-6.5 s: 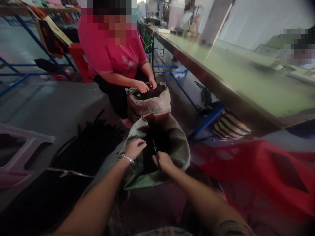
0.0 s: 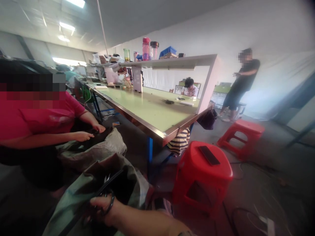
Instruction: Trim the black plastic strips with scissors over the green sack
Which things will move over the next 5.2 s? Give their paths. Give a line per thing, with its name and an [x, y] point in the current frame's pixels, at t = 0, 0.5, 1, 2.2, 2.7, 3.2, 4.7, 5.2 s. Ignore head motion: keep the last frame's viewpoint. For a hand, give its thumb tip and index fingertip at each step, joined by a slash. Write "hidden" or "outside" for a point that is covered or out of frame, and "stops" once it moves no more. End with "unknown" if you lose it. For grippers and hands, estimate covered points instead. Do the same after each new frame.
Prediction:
black scissors: [107, 188] [114, 186] [107, 188] [106, 187] [103, 200] [103, 207] [103, 212] [103, 212]
handful of black plastic strips: [92, 210] [96, 207] [88, 214] [86, 197] [82, 200] [82, 204] [83, 209] [82, 209]
right hand: [91, 199]/[88, 208] [97, 192]/[104, 190] [90, 203]/[97, 197] [94, 197]/[99, 197] [92, 212]/[100, 209] [98, 213]/[103, 217] [100, 221]/[99, 222] [101, 221]/[104, 223]

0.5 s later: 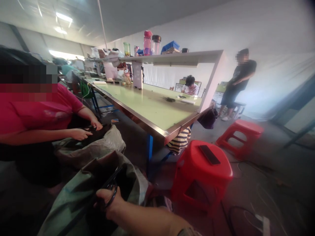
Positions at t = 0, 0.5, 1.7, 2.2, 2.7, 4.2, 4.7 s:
black scissors: [113, 184] [106, 187] [105, 185] [101, 199] [101, 206] [102, 210] [101, 210]
handful of black plastic strips: [94, 206] [86, 213] [83, 196] [79, 199] [80, 203] [81, 208] [80, 208]
right hand: [95, 190]/[102, 189] [88, 202]/[95, 195] [93, 195]/[97, 195] [90, 211]/[98, 207] [97, 212]/[101, 216] [98, 220]/[98, 221] [99, 220]/[103, 222]

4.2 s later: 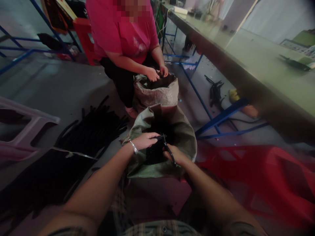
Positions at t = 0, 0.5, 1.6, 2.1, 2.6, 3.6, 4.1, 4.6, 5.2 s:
black scissors: [168, 148] [167, 147] [167, 148] [165, 148] [164, 149] [163, 151] stops
left hand: [158, 142]/[162, 139] [157, 140]/[160, 138] [155, 139]/[158, 137] [155, 136]/[157, 135] [158, 139]/[159, 139] [158, 142]/[158, 142] stops
right hand: [165, 153]/[164, 153] [165, 152]/[167, 156] [166, 155]/[167, 158] [163, 154]/[163, 153] [162, 153]/[161, 150] [162, 158]/[162, 159] [162, 160]/[163, 161] [161, 159]/[163, 161] [160, 156]/[159, 153]

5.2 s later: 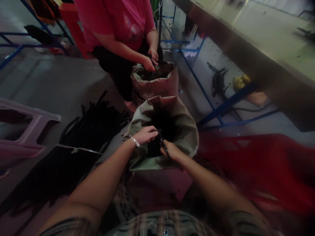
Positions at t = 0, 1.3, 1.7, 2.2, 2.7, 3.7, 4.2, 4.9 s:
right hand: [161, 149]/[160, 146] [162, 151]/[163, 153] [162, 152]/[164, 154] [162, 149]/[162, 148] stops

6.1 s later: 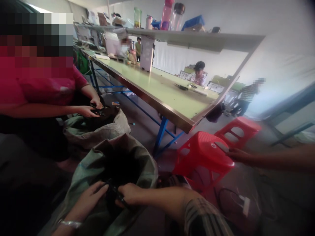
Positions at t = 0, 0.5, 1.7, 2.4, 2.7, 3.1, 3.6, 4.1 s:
black scissors: [116, 193] [117, 193] [120, 193] [123, 192] [124, 190] [122, 193] [123, 195] [122, 191]
right hand: [116, 207]/[119, 200] [116, 208]/[120, 197] [124, 202]/[125, 204] [125, 200]/[128, 202] [124, 199]/[126, 200] [122, 202]/[123, 199] [124, 201]/[126, 202] [124, 199]/[127, 201]

